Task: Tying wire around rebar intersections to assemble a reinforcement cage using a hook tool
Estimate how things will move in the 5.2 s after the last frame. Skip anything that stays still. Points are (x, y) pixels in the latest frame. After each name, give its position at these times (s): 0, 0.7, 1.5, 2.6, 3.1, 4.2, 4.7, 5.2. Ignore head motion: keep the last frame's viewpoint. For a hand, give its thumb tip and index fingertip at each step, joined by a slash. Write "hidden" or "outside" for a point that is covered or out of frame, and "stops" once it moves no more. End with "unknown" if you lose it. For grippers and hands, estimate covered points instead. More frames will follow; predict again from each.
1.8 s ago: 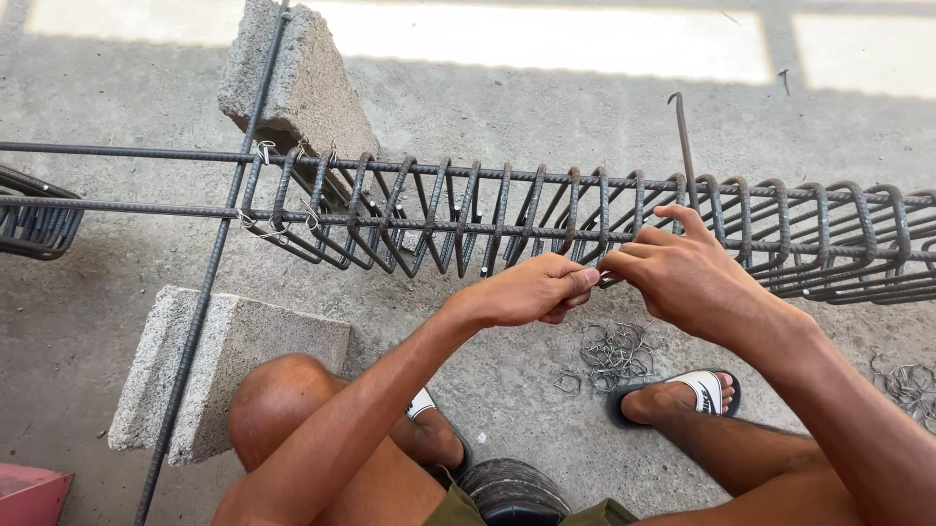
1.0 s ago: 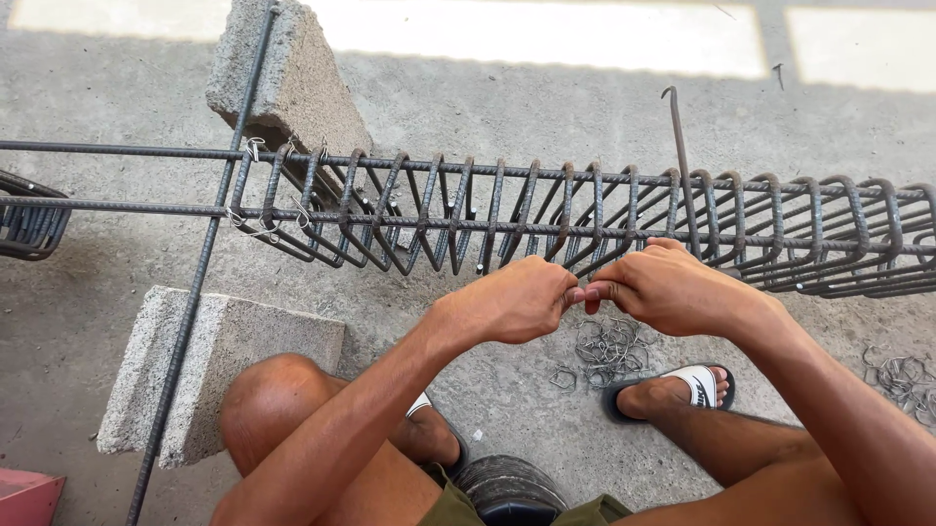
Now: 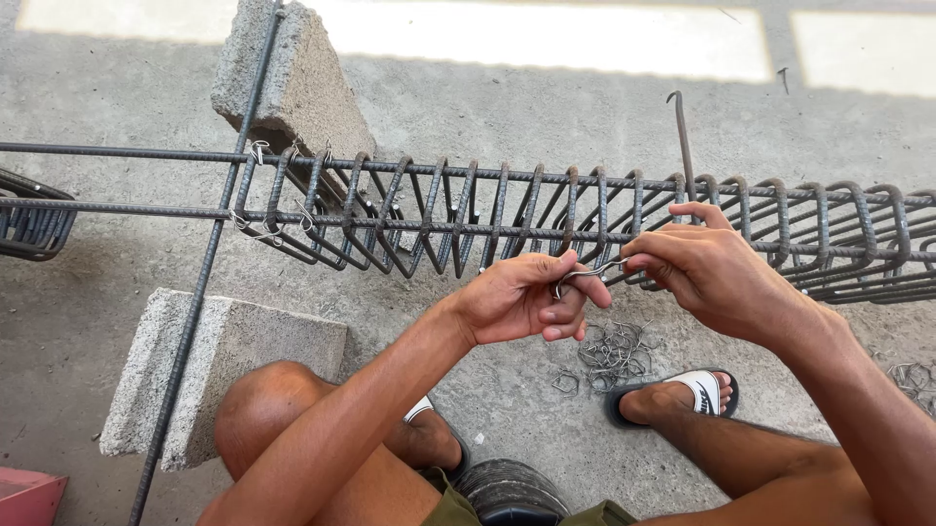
short piece of tie wire: (588, 273) (603, 285) (578, 276) (592, 264) (600, 258) (595, 264) (590, 264) (588, 268)
left hand: (569, 247)/(605, 301) (585, 285)/(558, 319) (566, 265)/(546, 305) (580, 272)/(571, 275) (577, 266)/(600, 261) (566, 276)/(586, 276) (565, 269)/(582, 272) (571, 265)/(571, 286)
right hand: (640, 273)/(630, 265) (660, 288)/(644, 285) (585, 280)/(610, 264) (641, 287)/(615, 263) (643, 275)/(631, 258) (658, 278)/(606, 260) (648, 280)/(603, 260) (632, 275)/(610, 268)

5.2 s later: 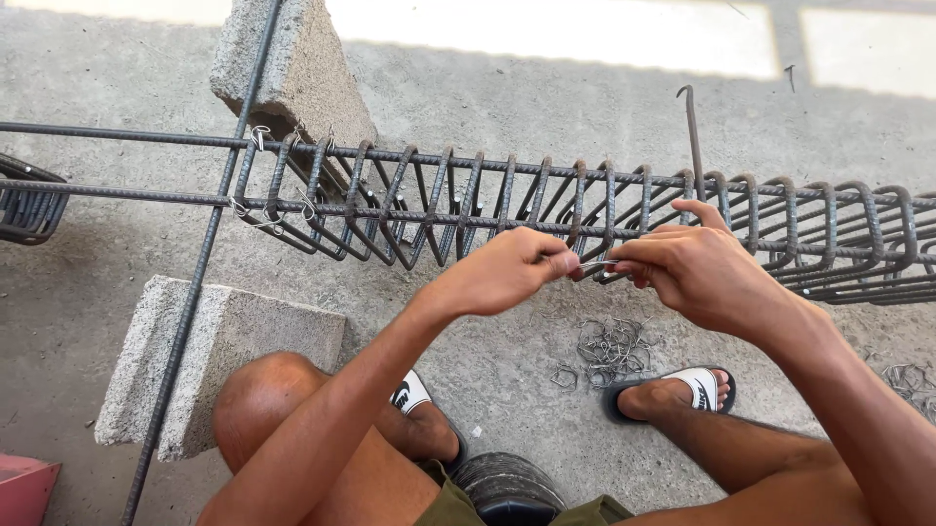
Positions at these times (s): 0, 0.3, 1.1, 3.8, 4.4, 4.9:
left hand: (579, 260)/(576, 282) (572, 261)/(569, 302) (573, 239)/(563, 277) (700, 348)/(688, 361) unknown
right hand: (638, 271)/(616, 264) (646, 276)/(626, 267) (600, 267)/(616, 247) unknown

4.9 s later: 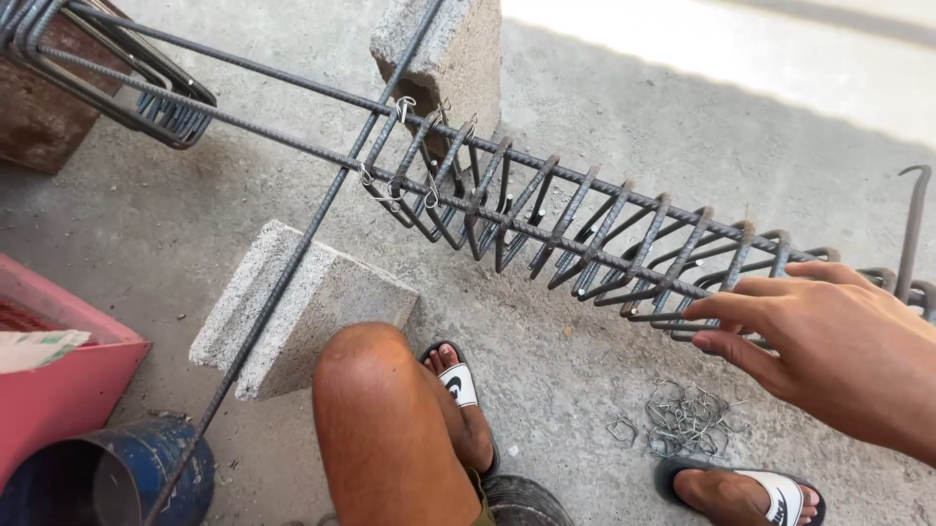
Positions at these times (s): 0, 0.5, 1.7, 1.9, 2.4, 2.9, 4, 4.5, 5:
short piece of tie wire: hidden hidden hidden hidden (641, 346) (623, 291) (498, 188) (504, 188) hidden
left hand: outside/(769, 516) outside unknown
right hand: (698, 348)/(705, 327) (695, 259)/(700, 253) (820, 285)/(812, 274) (850, 316)/(830, 306) (676, 375)/(663, 355) (674, 335)/(652, 305) (492, 184)/(505, 194) (495, 185)/(506, 201) (498, 199)/(508, 200)

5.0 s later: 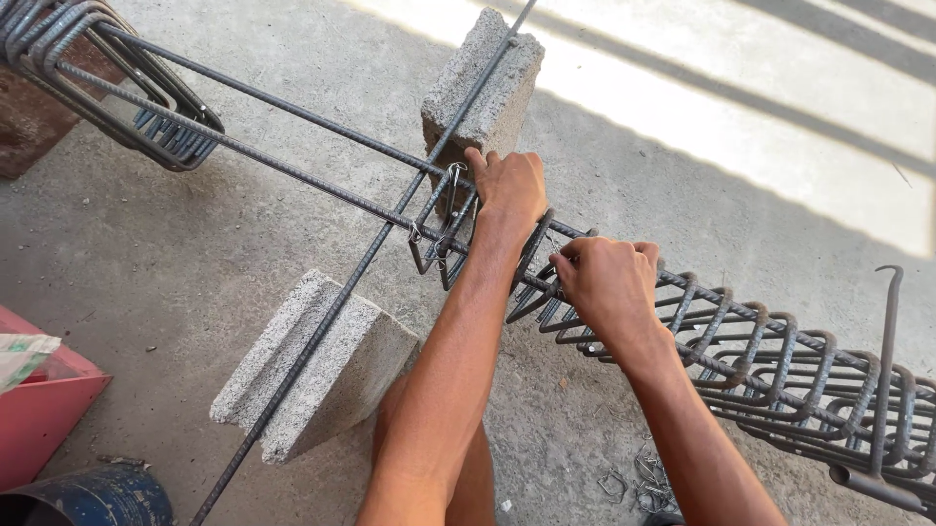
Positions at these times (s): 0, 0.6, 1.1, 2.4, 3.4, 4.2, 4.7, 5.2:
steel tying hook with T-handle: (883, 380) (883, 380) (883, 380) (883, 380) (883, 380) (883, 380) (877, 334) (657, 341)
left hand: (521, 178)/(524, 181) (538, 184)/(531, 178) (538, 182)/(541, 168) (564, 180)/(546, 182) (569, 209)/(551, 196) (548, 189)/(540, 191) (548, 203)/(553, 200) (570, 210)/(557, 200)
right hand: (557, 258)/(563, 258) (562, 255)/(573, 264) (565, 239)/(573, 245) (560, 203)/(563, 200) (602, 211)/(601, 202) (839, 444)/(889, 421) (862, 436)/(843, 382) (697, 418)/(705, 429)

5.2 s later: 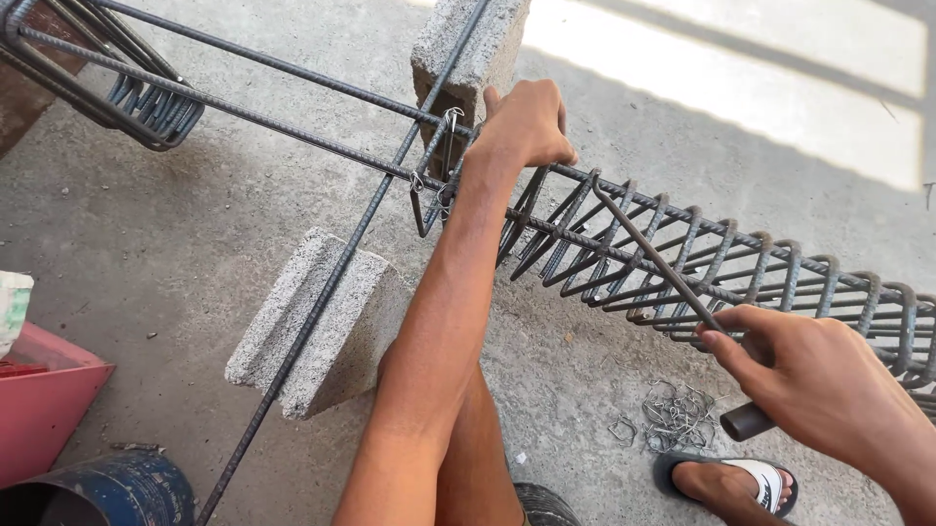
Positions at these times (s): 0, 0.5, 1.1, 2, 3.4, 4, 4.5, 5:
steel tying hook with T-handle: (670, 275) (638, 253) (617, 254) (602, 264) (600, 280) (585, 278) (598, 316) (591, 328)
left hand: (572, 160)/(558, 150) (580, 159)/(563, 147) (580, 150)/(558, 142) (568, 136)/(543, 142) (555, 138)/(547, 134) (560, 147)/(553, 134) (570, 196)/(557, 153) (570, 176)/(558, 156)
right hand: (714, 345)/(721, 358) (673, 310)/(690, 308) (647, 332)/(652, 321) (628, 351)/(603, 332) (631, 362)/(610, 342) (627, 360)/(591, 338) (645, 401)/(607, 381) (637, 407)/(599, 389)

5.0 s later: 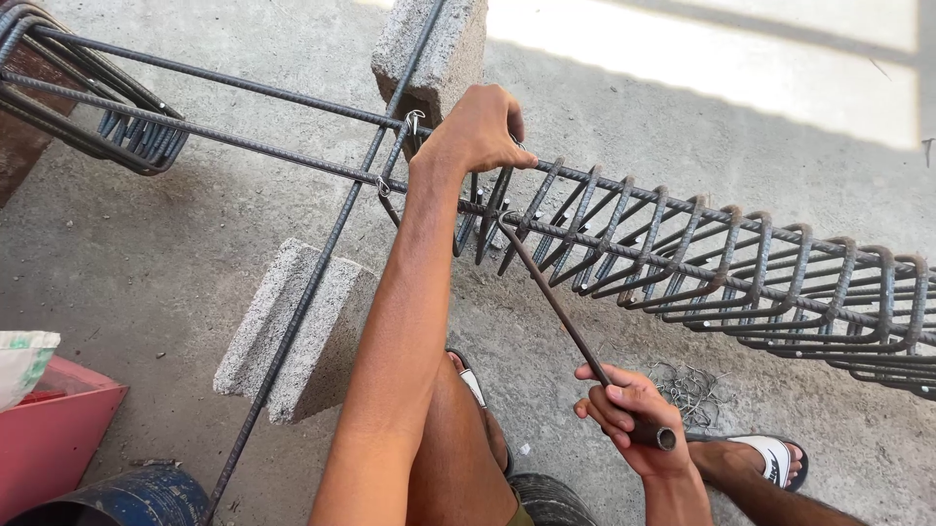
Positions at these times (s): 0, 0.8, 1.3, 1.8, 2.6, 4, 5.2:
steel tying hook with T-handle: (557, 310) (554, 310) (555, 314) (508, 217) (483, 208) (499, 212) (603, 189)
left hand: (533, 164)/(519, 145) (534, 153)/(518, 134) (536, 138)/(514, 134) (477, 107)/(471, 108) (451, 97)/(450, 98) (451, 100)/(452, 100) (456, 86)/(445, 97)
right hand: (613, 385)/(577, 370) (608, 387)/(571, 372) (582, 386)/(554, 365) (489, 298)/(481, 285) (466, 289)/(460, 276) (480, 297)/(474, 282) (595, 299)/(586, 280)

